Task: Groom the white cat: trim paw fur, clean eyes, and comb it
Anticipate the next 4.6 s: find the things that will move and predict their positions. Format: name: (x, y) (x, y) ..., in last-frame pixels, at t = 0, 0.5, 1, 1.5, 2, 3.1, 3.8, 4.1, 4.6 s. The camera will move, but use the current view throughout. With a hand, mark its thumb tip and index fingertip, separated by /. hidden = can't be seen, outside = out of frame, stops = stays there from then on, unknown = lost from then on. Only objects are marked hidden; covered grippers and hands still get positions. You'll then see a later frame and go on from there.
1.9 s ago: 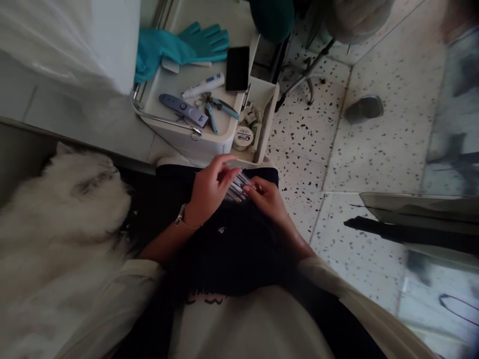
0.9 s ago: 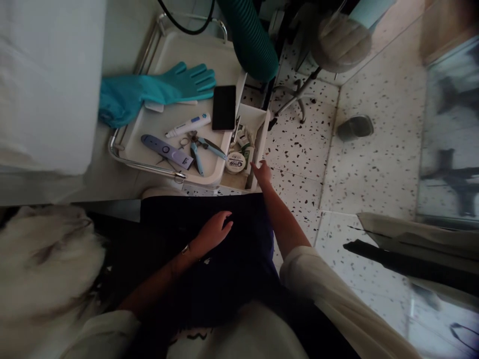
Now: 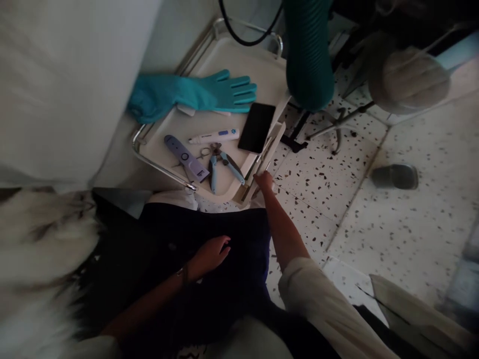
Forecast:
cotton swab: hidden hidden outside outside outside (114, 338) outside outside (77, 331)
clear single-swab wrapper: hidden hidden outside outside outside (116, 339) outside outside (103, 323)
left hand: (228, 247)/(230, 241) (216, 253)/(217, 242) outside outside outside outside outside outside (42, 345)/(44, 338)

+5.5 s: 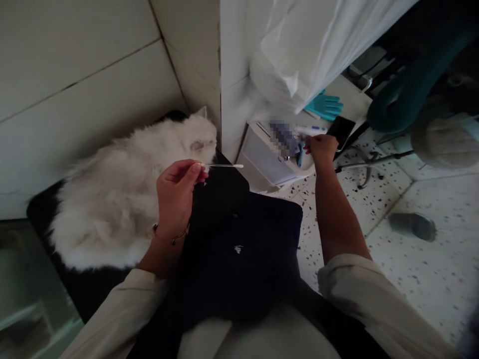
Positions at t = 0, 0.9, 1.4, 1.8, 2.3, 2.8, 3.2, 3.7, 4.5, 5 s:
cotton swab: (223, 166) (221, 153) (213, 147) (221, 151) (218, 154) (216, 154) (210, 151) (206, 141) (198, 128) (195, 129)
left hand: (201, 163)/(197, 164) (202, 152)/(201, 142) (196, 144)/(198, 141) (199, 151)/(201, 142) (203, 147)/(208, 144) (207, 143)/(203, 148) (199, 136)/(196, 146) (187, 126)/(189, 136) (183, 121)/(186, 126) (185, 120)/(188, 126)

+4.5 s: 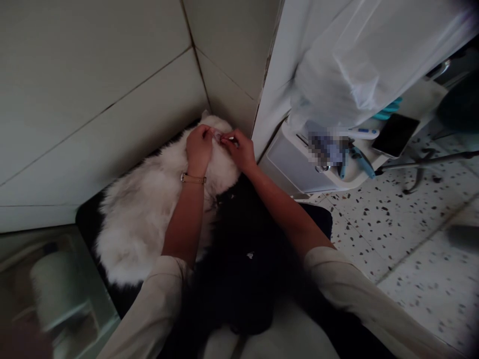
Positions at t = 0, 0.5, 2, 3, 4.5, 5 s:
cotton swab: (227, 138) (223, 138) (235, 136) (244, 134) (288, 266) (256, 178)
left hand: (211, 130)/(214, 136) (213, 130)/(217, 136) (219, 126)/(219, 134) (207, 117)/(207, 121) (233, 239)/(236, 217) (225, 157)/(232, 150)
right hand: (222, 137)/(223, 140) (220, 139)/(222, 143) (229, 130)/(233, 138) (241, 128)/(246, 138) (283, 265)/(275, 250) (249, 176)/(246, 173)

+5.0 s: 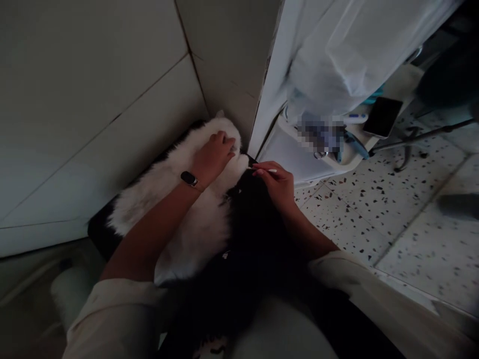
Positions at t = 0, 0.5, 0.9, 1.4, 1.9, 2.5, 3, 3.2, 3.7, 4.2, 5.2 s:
cotton swab: (263, 170) (257, 151) (242, 142) (233, 141) (225, 145) (240, 144) (249, 145) (247, 146) (241, 150) (245, 148) (226, 144)
left hand: (229, 154)/(235, 146) (233, 142)/(229, 145) (224, 132)/(221, 140) (224, 132)/(223, 143) (226, 132)/(221, 145) (230, 132)/(229, 145) (233, 135)/(233, 150) (234, 136)/(234, 149) (230, 134)/(231, 145) (232, 135)/(232, 146) (222, 130)/(223, 145)
right hand: (257, 168)/(253, 166) (253, 153)/(251, 153) (239, 142)/(238, 142) (228, 143)/(229, 146) (226, 148)/(221, 148) (234, 139)/(242, 148) (246, 140)/(252, 148) (246, 142)/(250, 149) (236, 148)/(237, 152) (241, 146)/(239, 149) (226, 143)/(228, 147)

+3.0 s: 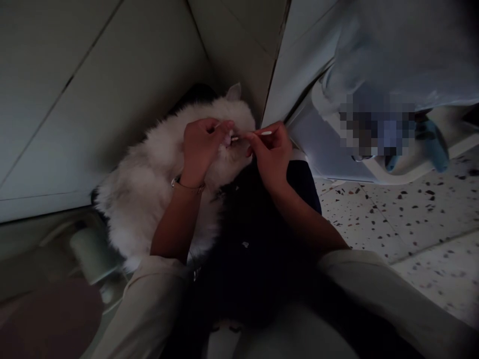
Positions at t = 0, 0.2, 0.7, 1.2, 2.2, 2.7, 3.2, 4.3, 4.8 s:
cotton swab: (252, 136) (249, 138) (243, 138) (248, 138) (225, 128) hidden hidden hidden hidden
left hand: (232, 118)/(230, 140) (232, 120)/(231, 139) (228, 116)/(229, 132) (231, 117)/(230, 132) (214, 110)/(215, 132) (203, 123)/(182, 108) (193, 126)/(191, 125) (187, 124)/(186, 121) unknown
right hand: (247, 130)/(257, 139) (245, 134)/(254, 141) (235, 137)/(238, 140) (241, 136)/(240, 138) (224, 127)/(227, 132) (225, 122)/(230, 107) (228, 130)/(226, 114) (210, 163)/(216, 140) (208, 179)/(213, 157)

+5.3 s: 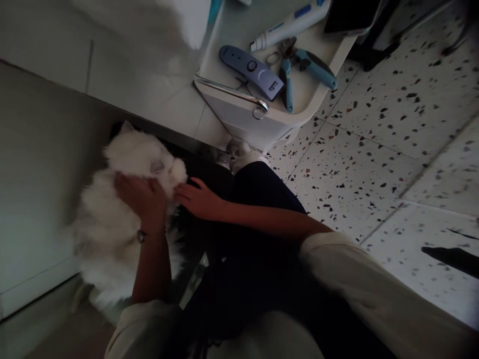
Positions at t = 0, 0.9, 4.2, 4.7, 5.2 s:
right hand: (185, 201)/(176, 199) (342, 228)/(360, 221) unknown

